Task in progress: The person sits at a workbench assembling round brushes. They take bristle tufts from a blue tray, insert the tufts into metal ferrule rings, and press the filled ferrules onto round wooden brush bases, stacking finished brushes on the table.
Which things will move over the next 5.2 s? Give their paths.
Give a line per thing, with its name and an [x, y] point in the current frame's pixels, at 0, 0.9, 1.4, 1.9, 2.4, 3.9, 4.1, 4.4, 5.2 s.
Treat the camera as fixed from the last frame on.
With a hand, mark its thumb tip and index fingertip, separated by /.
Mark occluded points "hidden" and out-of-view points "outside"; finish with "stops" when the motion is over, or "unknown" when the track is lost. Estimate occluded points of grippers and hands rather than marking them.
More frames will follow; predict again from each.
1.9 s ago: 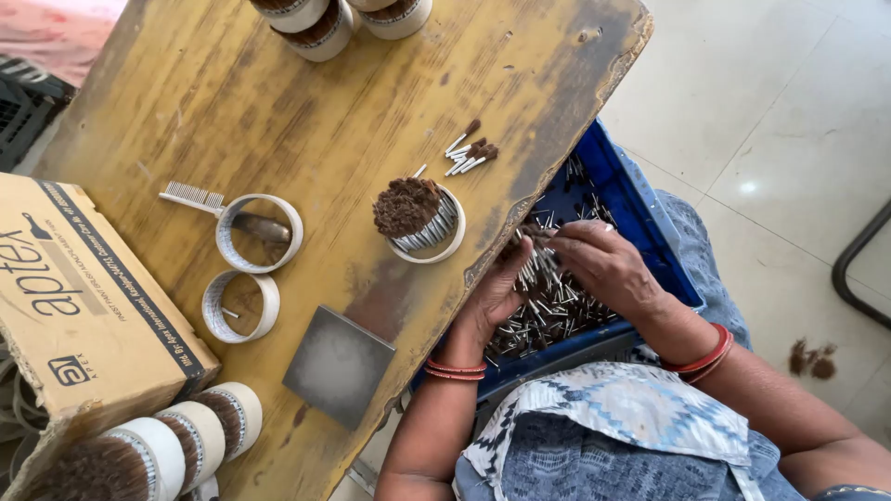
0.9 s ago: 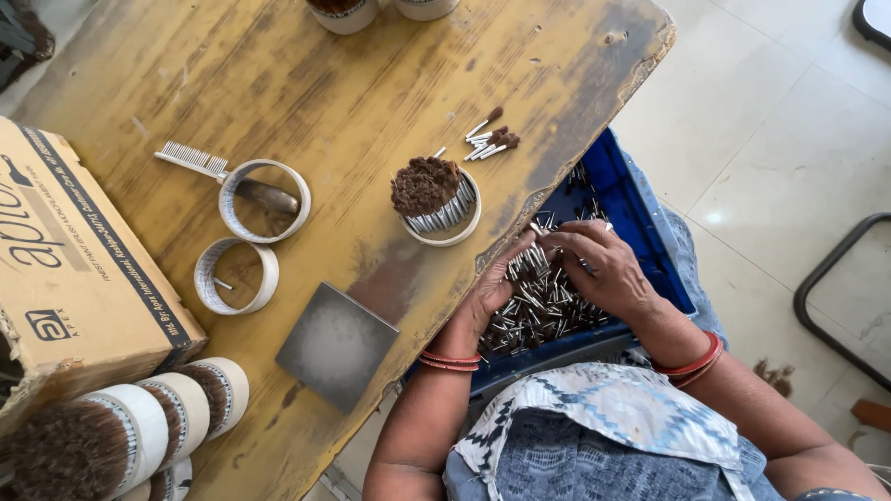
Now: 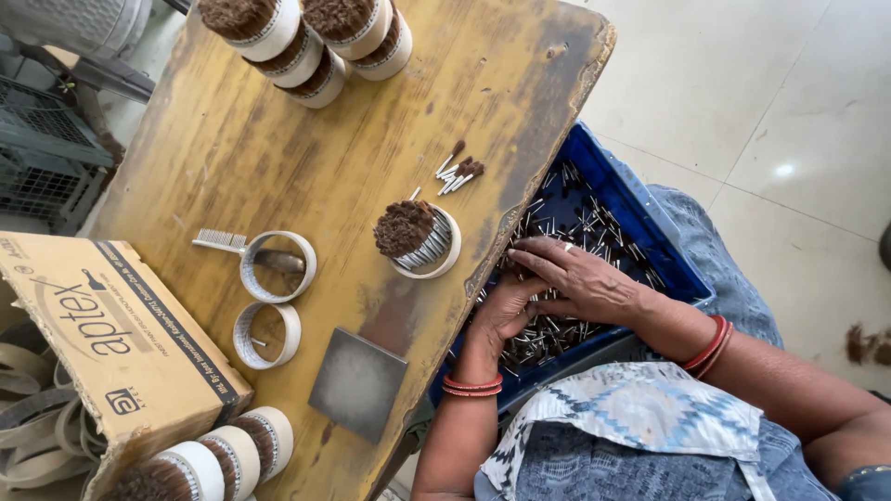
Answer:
bunch of bristle tufts: [521, 269] [524, 266] [520, 262] [519, 275] [549, 273] [531, 271] [550, 269] [544, 265] [525, 262]
left hand: [551, 279]/[548, 251] [550, 285]/[547, 259] [538, 266]/[540, 257] [557, 288]/[557, 263] [573, 282]/[537, 221] [560, 272]/[518, 218] [575, 286]/[540, 220] [562, 271]/[527, 213] [522, 251]/[524, 241]
right hand: [532, 311]/[512, 252] [547, 286]/[537, 269] [556, 306]/[537, 293] [538, 317]/[509, 270] [549, 257]/[545, 254] [541, 263]/[534, 255] [550, 252]/[545, 248] [545, 268]/[540, 257] [562, 261]/[537, 253]

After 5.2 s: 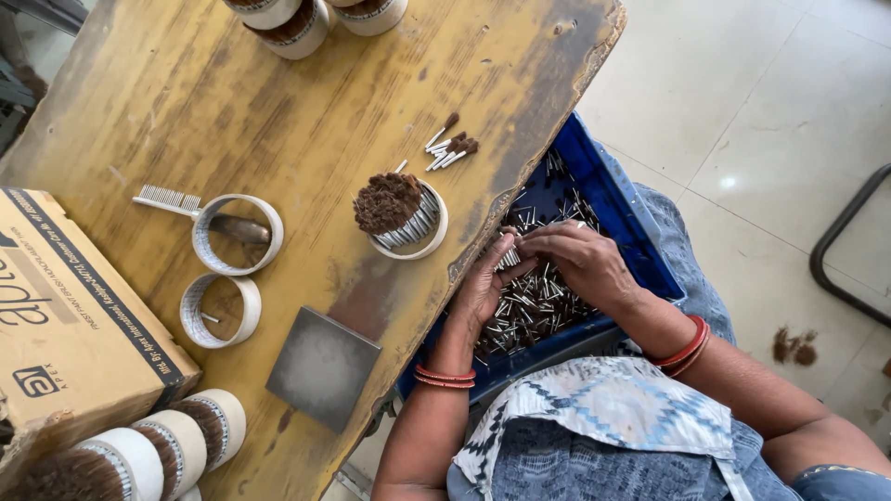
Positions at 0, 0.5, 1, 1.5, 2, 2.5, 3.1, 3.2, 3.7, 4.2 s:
left hand: [507, 241]/[508, 230] [521, 250]/[520, 234] [519, 246]/[523, 236] [517, 259]/[515, 240] [529, 266]/[524, 236] [515, 252]/[514, 235] [523, 251]/[530, 241] [535, 258]/[535, 245] [532, 267]/[536, 241] [546, 269]/[523, 215]
right hand: [548, 254]/[526, 244] [538, 252]/[526, 236] [529, 273]/[528, 258] [519, 284]/[519, 269] [512, 308]/[496, 237] [511, 284]/[496, 239] [537, 247]/[537, 242] [539, 246]/[538, 240] [514, 301]/[500, 233] [529, 259]/[525, 251]

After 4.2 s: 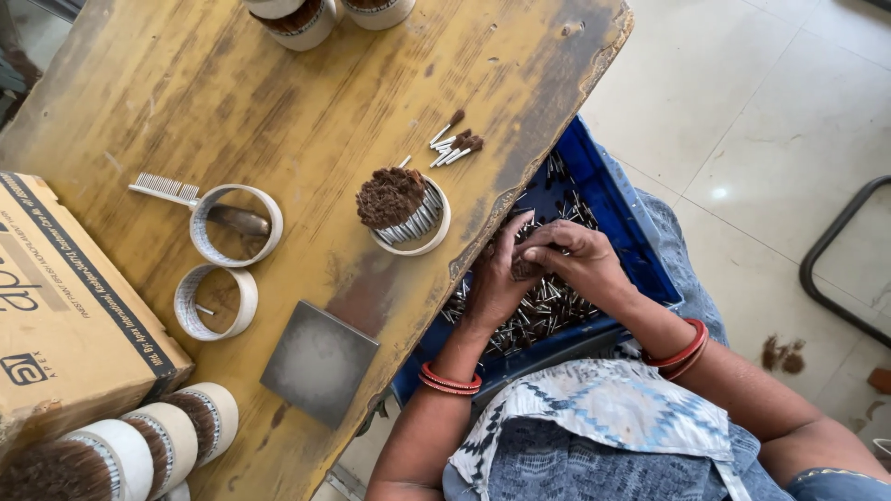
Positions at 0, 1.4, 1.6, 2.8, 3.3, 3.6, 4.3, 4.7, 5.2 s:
bunch of bristle tufts: [526, 259] [498, 243] [515, 246] [504, 248] [533, 272] [391, 248] [357, 244] [365, 237] hidden
left hand: [547, 267]/[527, 212] [514, 248]/[514, 234] [529, 257]/[527, 234] [525, 250]/[515, 235] [564, 302]/[521, 211] [565, 308]/[570, 277] [569, 314]/[569, 293] [560, 312]/[560, 289] [522, 330]/[505, 322]
right hand: [530, 257]/[526, 249] [544, 262]/[545, 248] [536, 273]/[536, 253] [527, 280]/[524, 226] [523, 256]/[537, 253] [389, 254]/[398, 240] [347, 253]/[354, 247] [352, 263]/[372, 244] [383, 293]/[338, 208]

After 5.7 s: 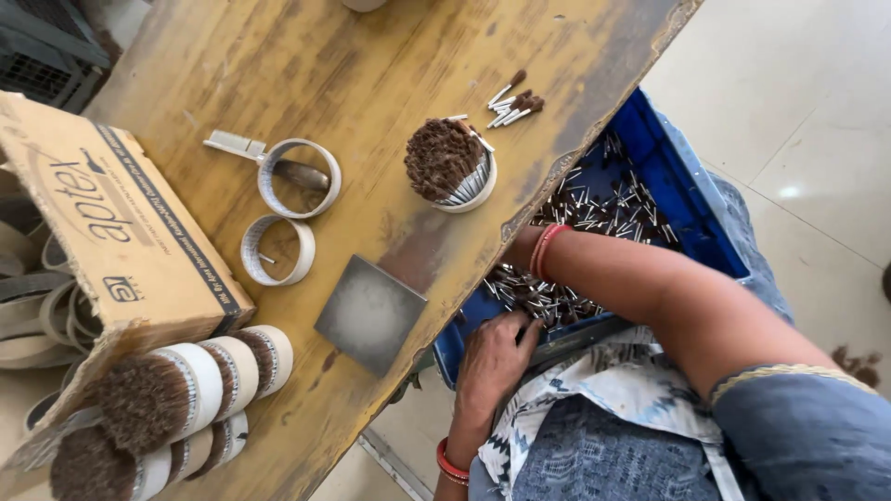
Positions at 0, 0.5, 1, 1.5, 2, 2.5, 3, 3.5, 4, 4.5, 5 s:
blue plastic tray: [592, 250] [586, 246] [587, 247] [591, 244] [598, 233] [586, 231] [590, 224] [588, 223] [603, 244] stops
left hand: [539, 321]/[523, 332] [543, 327]/[524, 333] [553, 327]/[533, 331] [560, 322]/[539, 330] [556, 320]/[536, 328] [491, 335]/[469, 289] [476, 308]/[471, 300] [509, 326]/[489, 312] [664, 274]/[674, 256] [622, 191]/[609, 175] [615, 187]/[557, 142]
right hand: [471, 254]/[455, 246] [530, 328]/[504, 318] [503, 301]/[472, 287] [564, 231]/[567, 161] [601, 256]/[599, 259] [628, 276]/[651, 277] [631, 265]/[649, 266] [625, 258]/[642, 257] [707, 209]/[706, 195] [722, 209]/[716, 197] [672, 223]/[667, 216]

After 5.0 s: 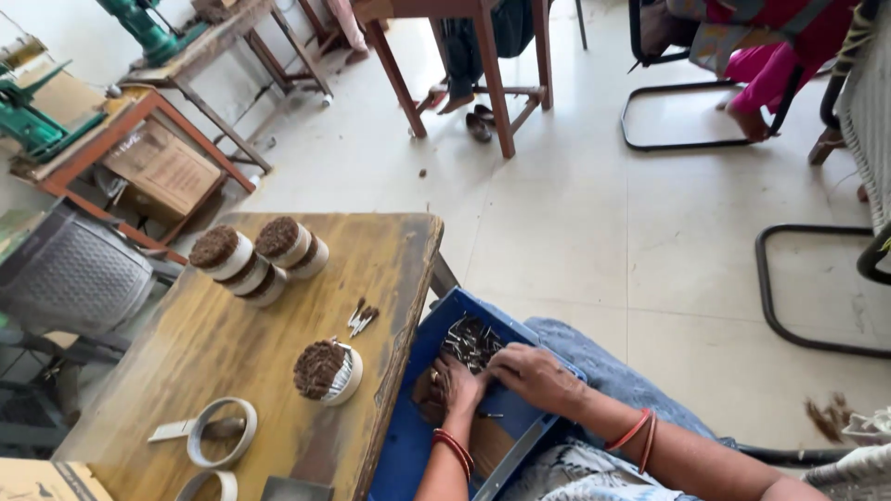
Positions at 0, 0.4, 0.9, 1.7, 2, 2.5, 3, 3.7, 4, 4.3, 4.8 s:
bunch of bristle tufts: hidden hidden [469, 371] [467, 399] [462, 387] [463, 401] [476, 396] [477, 395] [479, 401] [467, 388] [487, 403]
left hand: [496, 363]/[441, 350] [467, 365]/[446, 358] [484, 377]/[475, 371] [457, 377]/[474, 379] [470, 379]/[477, 377] [445, 365]/[472, 371] [496, 396]/[496, 386] [494, 386]/[493, 372] [471, 370]/[485, 369] [486, 381]/[484, 376] [490, 380]/[496, 374]
right hand: [495, 371]/[492, 368] [505, 471]/[515, 457] [523, 495]/[519, 472] [475, 373]/[461, 367] [462, 385]/[460, 360] [464, 385]/[461, 380] [477, 390]/[466, 386] [482, 407]/[463, 398] [483, 382]/[468, 374] [467, 400]/[450, 361] [493, 382]/[475, 367]

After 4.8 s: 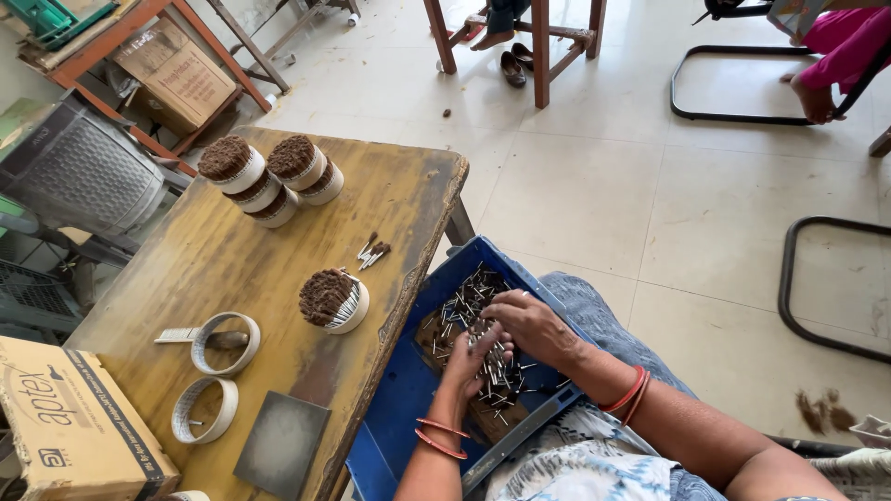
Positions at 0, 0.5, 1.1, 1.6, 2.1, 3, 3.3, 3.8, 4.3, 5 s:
bunch of bristle tufts: [490, 351] [492, 353] [479, 341] [486, 345] [479, 335] [480, 349] [476, 338] [474, 340] [455, 346] [446, 345]
left hand: [495, 328]/[501, 324] [495, 325]/[504, 320] [497, 338]/[504, 331] [481, 312]/[494, 310] [500, 336]/[506, 324] [475, 311]/[486, 312] [502, 327]/[508, 316] [476, 318]/[485, 313] [448, 318]/[465, 318] [460, 349]/[452, 335]
right hand: [501, 332]/[485, 315] [491, 315]/[488, 313] [488, 343]/[478, 337] [495, 324]/[487, 314] [488, 356]/[477, 326] [487, 340]/[481, 333] [480, 363]/[464, 304] [482, 327]/[472, 320] [480, 376]/[458, 370] [467, 370]/[445, 365]

